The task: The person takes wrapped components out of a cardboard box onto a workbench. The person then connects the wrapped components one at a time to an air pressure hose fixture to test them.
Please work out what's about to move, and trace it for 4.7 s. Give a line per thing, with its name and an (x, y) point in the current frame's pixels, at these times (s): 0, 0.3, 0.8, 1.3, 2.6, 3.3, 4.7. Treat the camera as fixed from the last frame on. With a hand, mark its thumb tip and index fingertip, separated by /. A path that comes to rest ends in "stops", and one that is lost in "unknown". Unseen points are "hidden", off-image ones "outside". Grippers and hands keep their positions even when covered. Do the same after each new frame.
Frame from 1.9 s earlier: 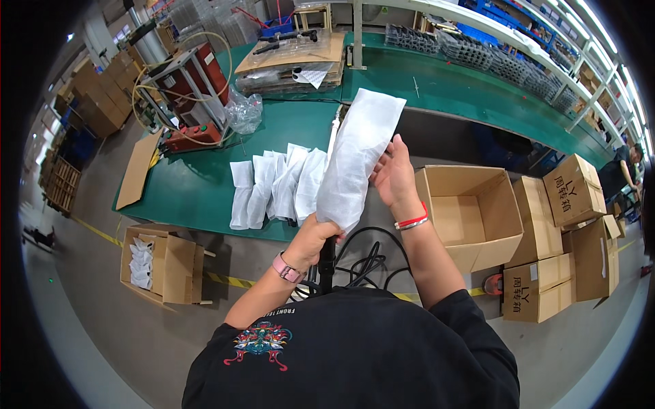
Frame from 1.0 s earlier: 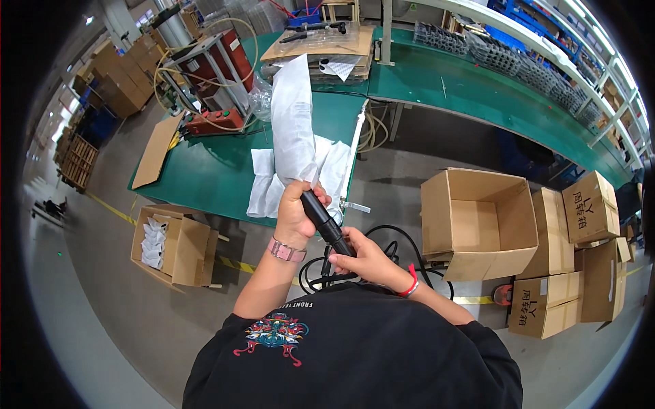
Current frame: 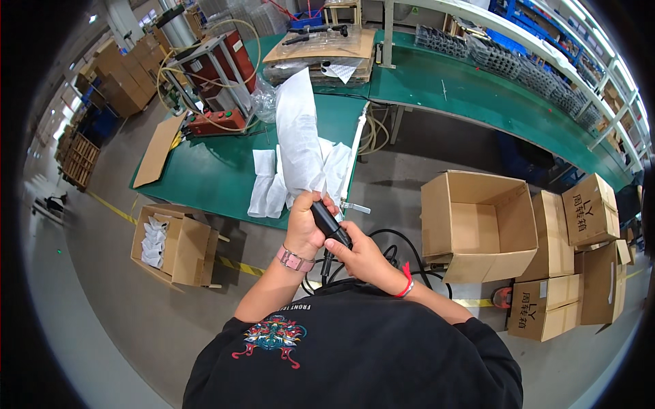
white-wrapped black component: (300, 149) (303, 151) (312, 153) (340, 167) (329, 113) (297, 166) (318, 263)
black air hose with connector: (343, 241) (344, 242) (350, 240) (365, 236) (469, 245) (445, 233) (418, 215)
left hand: (315, 194)/(318, 198) (317, 196)/(319, 199) (331, 195)/(336, 197) (356, 200)/(359, 202) (338, 133)/(342, 135) (310, 202)/(324, 183) (308, 285)/(313, 274)
right hand: (332, 244)/(336, 238) (333, 245)/(336, 237) (342, 241)/(342, 234) (360, 237)/(358, 238) (474, 229)/(467, 233) (441, 222)/(437, 221) (406, 217)/(408, 211)

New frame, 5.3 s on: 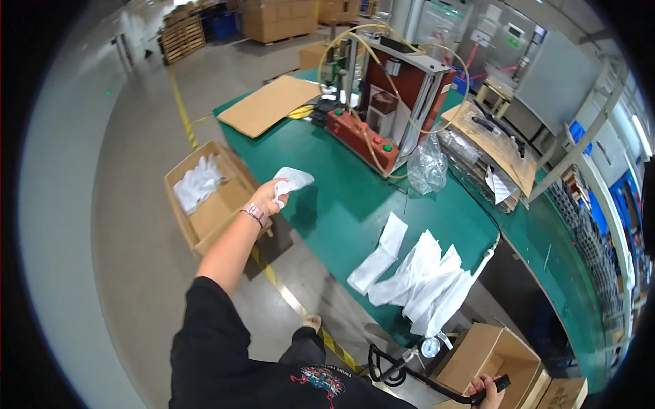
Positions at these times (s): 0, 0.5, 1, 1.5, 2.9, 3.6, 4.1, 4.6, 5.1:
white-wrapped black component: (290, 182) (286, 163) (283, 169) stops
white-wrapped black component: (380, 256) (380, 256) (387, 243) (459, 352) (485, 380) (480, 360) (489, 364) (504, 366) (514, 367)
black air hose with connector: (490, 389) (473, 394) outside (486, 363) (493, 379) outside (453, 408) outside outside
left hand: (282, 198)/(276, 196) (279, 176)/(274, 164) (376, 265)/(380, 247) (407, 353)/(416, 373) (458, 392)/(466, 389) (462, 364)/(468, 357) (471, 370)/(477, 364) (474, 378)/(478, 380) (483, 379)/(483, 384)
right hand: (487, 374)/(486, 370) (474, 383)/(472, 386) (444, 403)/(451, 401) (487, 362)/(489, 342) (499, 373)/(494, 369) outside/(451, 400) outside/(457, 396) outside/(443, 401) outside

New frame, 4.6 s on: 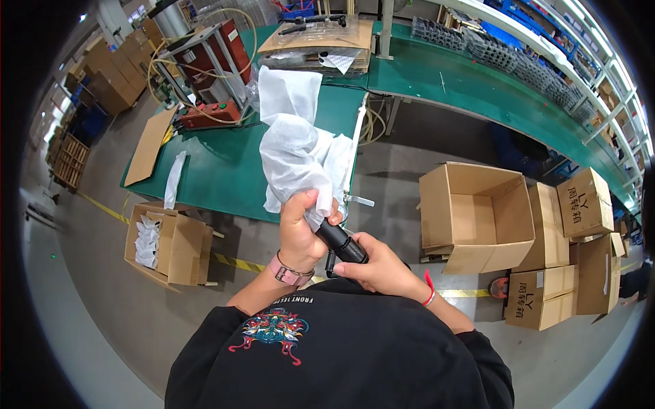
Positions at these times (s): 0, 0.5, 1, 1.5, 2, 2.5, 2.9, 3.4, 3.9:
white-wrapped black component: (295, 158) (302, 150) (306, 169) (240, 196) (241, 206) (240, 208) (243, 204) (265, 190) (389, 177)
black air hose with connector: (353, 254) (352, 260) (338, 267) (298, 284) (288, 289) (288, 287) (295, 286) (326, 281) (379, 290)
metal valve lever: (361, 200) (361, 200) (361, 200) (356, 201) (355, 190) (355, 188) (357, 200) (365, 202) (365, 202)
left hand: (311, 195)/(319, 195) (319, 190)/(325, 195) (315, 198)/(326, 190) (252, 225)/(259, 213) (244, 233)/(255, 228) (247, 234)/(256, 230) (250, 231)/(259, 226) (278, 224)/(286, 209) (382, 245)/(388, 216)
right hand: (344, 256)/(341, 245) (348, 250)/(344, 254) (335, 260)/(332, 264) (361, 197)/(354, 204) (352, 172)/(345, 177) (352, 161)/(345, 165) (361, 182)/(354, 184) (371, 202)/(364, 201) (430, 118)/(409, 107)

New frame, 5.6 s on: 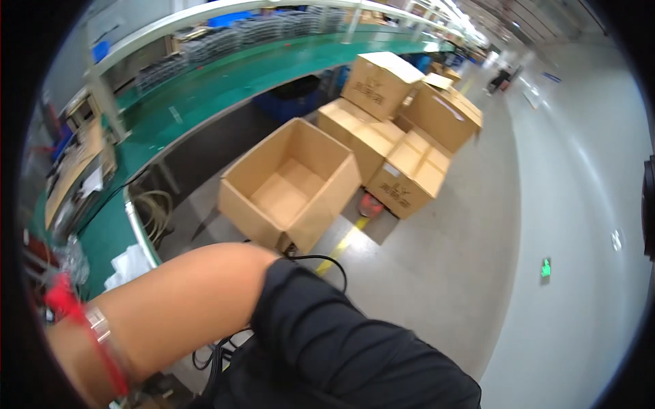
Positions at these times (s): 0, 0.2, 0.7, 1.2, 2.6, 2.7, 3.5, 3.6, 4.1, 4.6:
white-wrapped black component: hidden hidden (119, 291) (131, 282) (139, 267) (139, 267) (142, 264) (142, 264) (143, 265) (143, 269)
black air hose with connector: hidden (140, 351) (200, 333) (203, 329) (208, 326) (208, 325) (209, 322) (210, 323) (213, 326) (214, 328)

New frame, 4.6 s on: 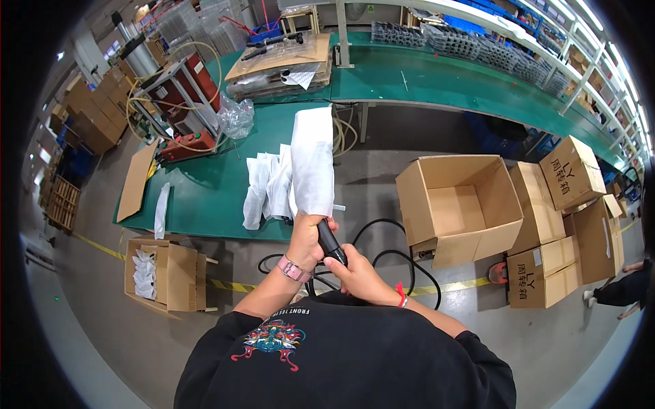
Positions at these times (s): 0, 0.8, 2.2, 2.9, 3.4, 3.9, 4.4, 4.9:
white-wrapped black component: (313, 172) (313, 173) (259, 139) (250, 139) (248, 143) (245, 144) (292, 149) (325, 153)
black air hose with connector: (338, 259) (341, 258) (312, 230) (309, 233) (308, 233) (308, 235) (339, 242) (364, 231)
left hand: (324, 213)/(326, 207) (325, 214)/(326, 211) (272, 170)/(273, 176) (264, 172)/(266, 179) (265, 177)/(269, 183) (264, 180)/(269, 183) (310, 189)/(309, 184) (343, 189)/(338, 181)
right hand: (329, 263)/(336, 260) (330, 268)/(338, 249) (446, 233)/(436, 232) (436, 232)/(427, 231) unknown

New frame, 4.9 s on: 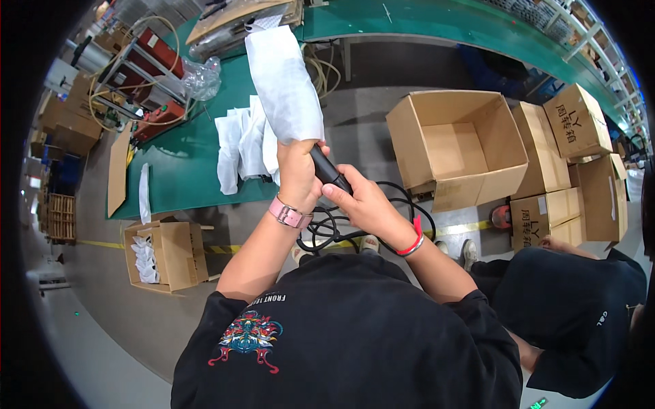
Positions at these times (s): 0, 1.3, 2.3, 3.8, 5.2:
white-wrapped black component: (288, 100) (313, 116) (267, 77) (332, 173) (163, 177)
black air hose with connector: (344, 188) (352, 201) (419, 184) (363, 145) (355, 192)
left hand: (314, 140)/(308, 130) (336, 154)/(326, 143) (279, 115)/(286, 118) (331, 211)/(336, 204) (161, 203)/(158, 205)
right hand: (331, 193)/(334, 184) (344, 199)/(342, 196) (420, 166)/(410, 170) (345, 145)/(343, 143) (346, 176)/(349, 183)

